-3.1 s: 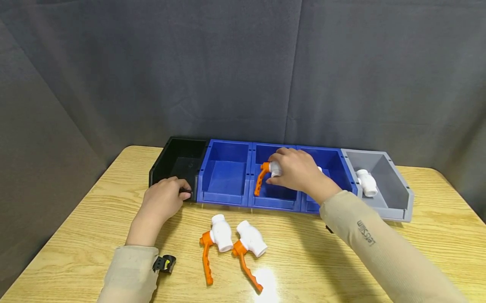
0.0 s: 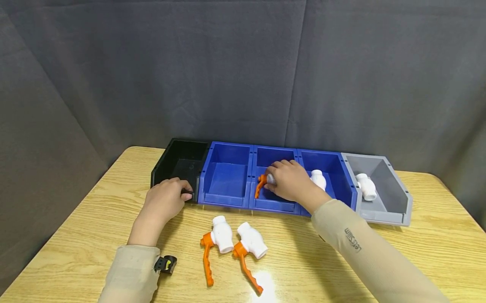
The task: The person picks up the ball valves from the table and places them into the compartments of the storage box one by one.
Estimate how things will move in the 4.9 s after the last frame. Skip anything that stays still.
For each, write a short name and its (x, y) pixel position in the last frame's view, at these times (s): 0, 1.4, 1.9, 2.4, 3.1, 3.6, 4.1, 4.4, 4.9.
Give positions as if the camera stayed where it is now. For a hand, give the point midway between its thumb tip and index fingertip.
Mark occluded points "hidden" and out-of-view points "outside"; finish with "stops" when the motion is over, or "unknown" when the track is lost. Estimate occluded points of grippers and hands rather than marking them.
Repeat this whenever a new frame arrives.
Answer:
right hand: (266, 180) (288, 193) (307, 190) (323, 186) (340, 182) (354, 181) (359, 188) (358, 192) (360, 206)

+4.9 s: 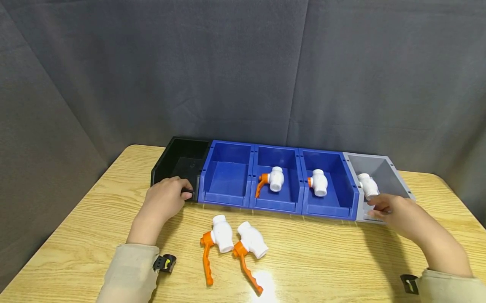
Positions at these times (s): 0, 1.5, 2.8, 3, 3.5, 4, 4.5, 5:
white ball valve with orange handle: (249, 242) (249, 242) (249, 242) (249, 242) (249, 242) (249, 242) (258, 242) (260, 242)
left hand: (195, 191) (209, 188) (249, 216) (255, 222) (258, 230) (259, 236) stops

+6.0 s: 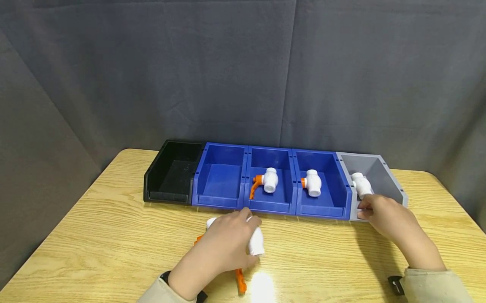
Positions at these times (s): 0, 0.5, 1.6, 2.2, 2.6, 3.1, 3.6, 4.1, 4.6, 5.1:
white ball valve with orange handle: (254, 239) (247, 225) (223, 190) (224, 178) (222, 175) (224, 170) (224, 162) (227, 160) (230, 168) (229, 175)
left hand: (259, 237) (253, 222) (231, 189) (230, 178) (227, 175) (229, 169) (229, 163) (230, 160) (234, 168) (234, 173)

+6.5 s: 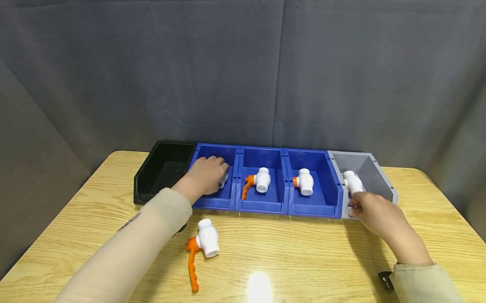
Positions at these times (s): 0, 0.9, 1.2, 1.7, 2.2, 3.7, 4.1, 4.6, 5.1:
left hand: (226, 173) (221, 177) (219, 186) (217, 206) (220, 222) (222, 232) (221, 235) (218, 240) (209, 238)

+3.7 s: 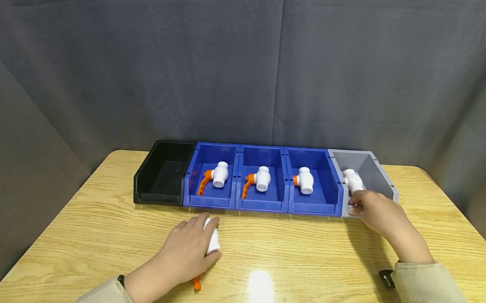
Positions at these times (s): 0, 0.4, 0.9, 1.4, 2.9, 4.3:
white ball valve with orange handle: (212, 238) (212, 239) (208, 244) (198, 241) (165, 190) (173, 164)
left hand: (222, 231) (221, 234) (218, 239) (209, 237) (176, 189) (184, 166)

